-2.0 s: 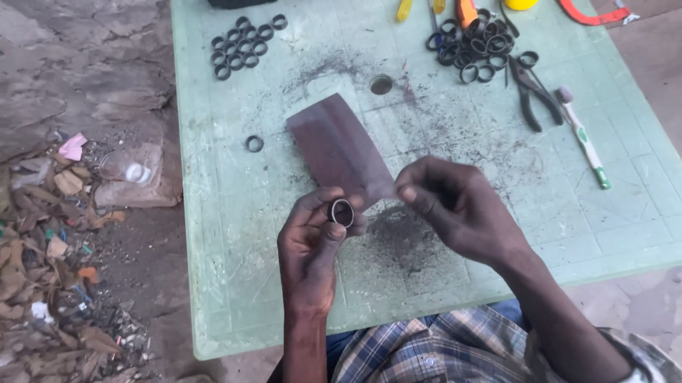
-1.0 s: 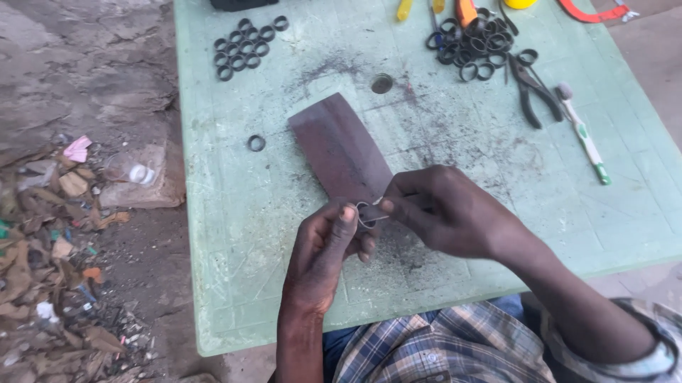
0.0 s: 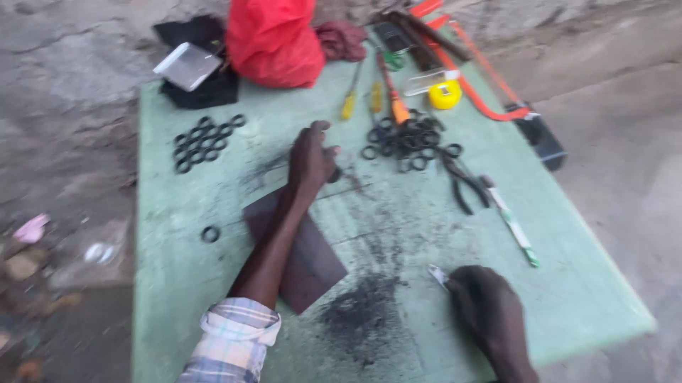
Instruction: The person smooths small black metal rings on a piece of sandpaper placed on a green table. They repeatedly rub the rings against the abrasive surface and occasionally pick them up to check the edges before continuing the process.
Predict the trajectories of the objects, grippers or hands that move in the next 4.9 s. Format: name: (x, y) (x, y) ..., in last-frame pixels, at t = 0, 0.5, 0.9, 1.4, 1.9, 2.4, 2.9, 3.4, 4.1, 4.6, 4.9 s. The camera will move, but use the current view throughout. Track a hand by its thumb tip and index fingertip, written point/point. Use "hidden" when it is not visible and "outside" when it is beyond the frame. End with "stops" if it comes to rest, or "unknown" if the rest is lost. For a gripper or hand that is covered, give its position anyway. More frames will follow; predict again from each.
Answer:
small black ring: (322, 129) (202, 176) (332, 264) hidden hidden hidden hidden hidden hidden hidden (329, 251)
thin metal blade: (440, 278) (460, 289) stops
left hand: (333, 151)/(328, 128) (193, 190)/(206, 182) (333, 275)/(328, 276) (292, 250)/(280, 234) (299, 242)/(283, 219) (296, 244)/(274, 222) (296, 244)/(272, 221) (298, 243)/(274, 221) stops
right hand: (449, 283)/(453, 282) (487, 276)/(488, 273) (343, 264)/(342, 261) (339, 266)/(344, 262) (327, 273)/(322, 264) (340, 275)/(339, 259) (304, 217)/(302, 210) (284, 206)/(288, 195) (338, 273)/(335, 259) (296, 208)/(288, 192) (328, 263)/(329, 243)

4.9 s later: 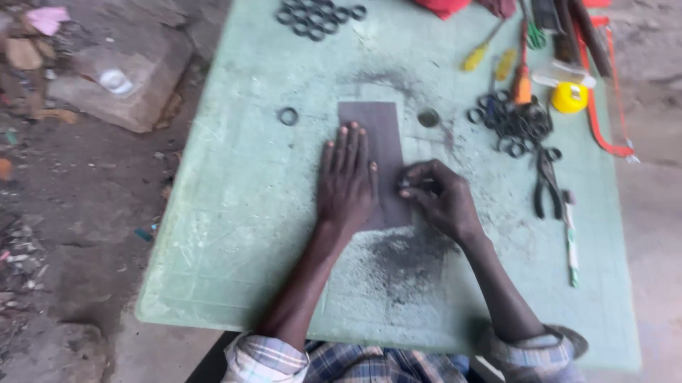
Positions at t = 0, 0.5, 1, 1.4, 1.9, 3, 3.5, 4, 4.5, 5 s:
small black ring: (405, 184) (406, 190) hidden hidden hidden hidden hidden hidden hidden (400, 135)
sheet of sandpaper: (373, 166) (374, 167) (372, 164) (371, 163) (371, 164) (373, 163) (373, 161) (382, 163) (384, 162) (388, 165)
left hand: (374, 164)/(363, 130) (375, 163)/(364, 130) (376, 164)/(364, 132) (374, 162)/(363, 130) (373, 162)/(363, 130) (374, 159)/(365, 129) (373, 162)/(365, 129) (380, 160)/(370, 129) (382, 158)/(372, 124) (384, 158)/(376, 125)
right hand: (399, 194)/(408, 177) (406, 197)/(411, 186) (382, 137)/(393, 141) (387, 219)/(391, 223) (392, 222)/(393, 224) (392, 218)/(391, 216) (403, 146)/(391, 156) (379, 121)/(378, 112) (394, 142)/(385, 127) (573, 27)/outside

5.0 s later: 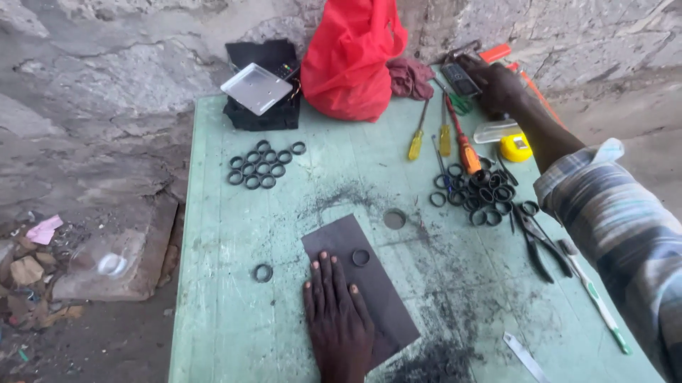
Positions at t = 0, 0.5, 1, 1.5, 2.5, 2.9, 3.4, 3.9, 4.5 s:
small black ring: (360, 257) (360, 257) (367, 262) hidden hidden hidden hidden (394, 274) (384, 305)
right hand: (484, 87)/(463, 70) (481, 97)/(449, 77) (373, 262)/(360, 252) (364, 285)/(356, 277) (393, 344)/(390, 322) (354, 264)/(358, 256) (323, 202)/(324, 193) (410, 271)/(385, 248) (385, 299)/(378, 288)

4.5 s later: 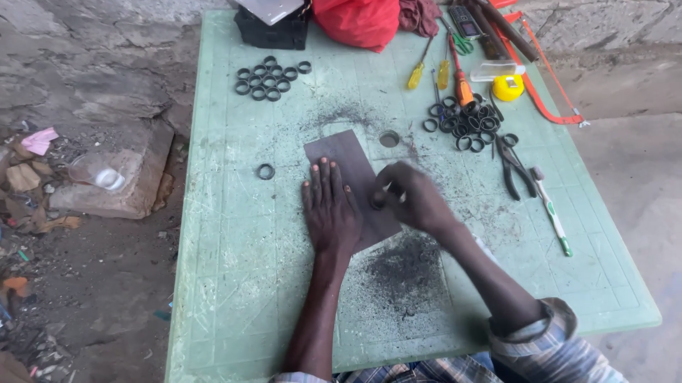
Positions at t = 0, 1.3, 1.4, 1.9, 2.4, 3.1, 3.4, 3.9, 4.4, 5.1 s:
small black ring: (378, 199) hidden hidden hidden hidden hidden hidden (375, 183) hidden hidden
right hand: (379, 196)/(374, 186) (360, 173)/(361, 174) (381, 231)/(380, 229) (367, 185)/(367, 182) (336, 141)/(342, 142) (364, 214)/(367, 214) (339, 136)/(345, 138) (378, 169)/(381, 180) (366, 207)/(368, 201) (387, 232)/(385, 225)

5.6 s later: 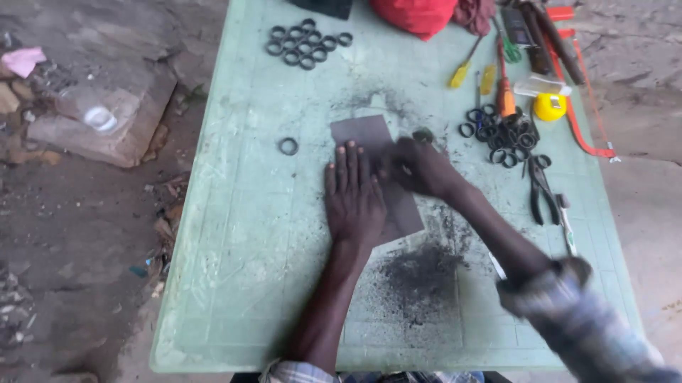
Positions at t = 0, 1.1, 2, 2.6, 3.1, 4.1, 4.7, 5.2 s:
small black ring: hidden hidden hidden hidden (432, 166) (441, 245) (452, 252) (462, 261)
sheet of sandpaper: (376, 181) (377, 182) (376, 177) (376, 179) (393, 193) (428, 194) stops
thin metal blade: (498, 266) (498, 266) (498, 266) hidden hidden (505, 266) (497, 272) (471, 264)
left hand: (376, 177)/(362, 149) (376, 176)/(365, 149) (381, 172)/(370, 147) (379, 178)/(369, 149) (408, 187)/(393, 148) (450, 260)/(437, 227) (459, 267)/(455, 235) (463, 267)/(466, 247)
right hand: (389, 172)/(394, 168) (378, 167)/(389, 161) (416, 215)/(409, 197) (403, 198)/(396, 182) (452, 154)/(424, 154) (512, 271)/(514, 278) (510, 274)/(482, 293) (475, 262)/(470, 297)

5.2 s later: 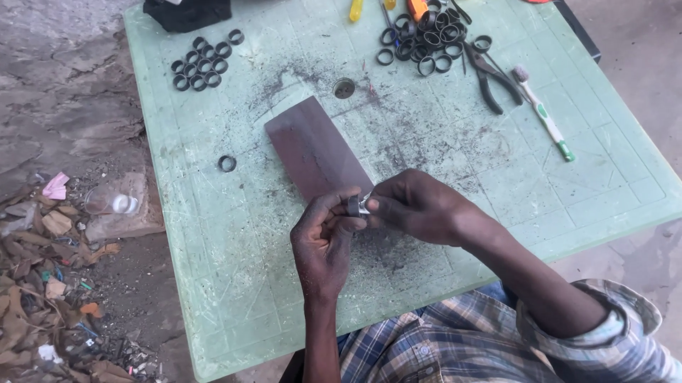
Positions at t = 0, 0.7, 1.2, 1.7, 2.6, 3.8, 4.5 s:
small black ring: (354, 206) (356, 204) (344, 204) (350, 204) (354, 201) (345, 179) (340, 189)
thin metal blade: (365, 205) (367, 210) (360, 200) (360, 209) (362, 196) (382, 167) (370, 161)
left hand: (356, 212)/(355, 192) (352, 211)/(358, 196) (331, 197)/(346, 189) (353, 211)/(358, 192) (337, 200)/(361, 191) (343, 189)/(345, 164) (330, 190)/(350, 180)
right hand: (374, 201)/(380, 235) (372, 205)/(385, 240) (375, 200)/(377, 229) (363, 206)/(374, 242) (367, 191)/(376, 214) (390, 164)/(383, 198) (375, 166)/(375, 181)

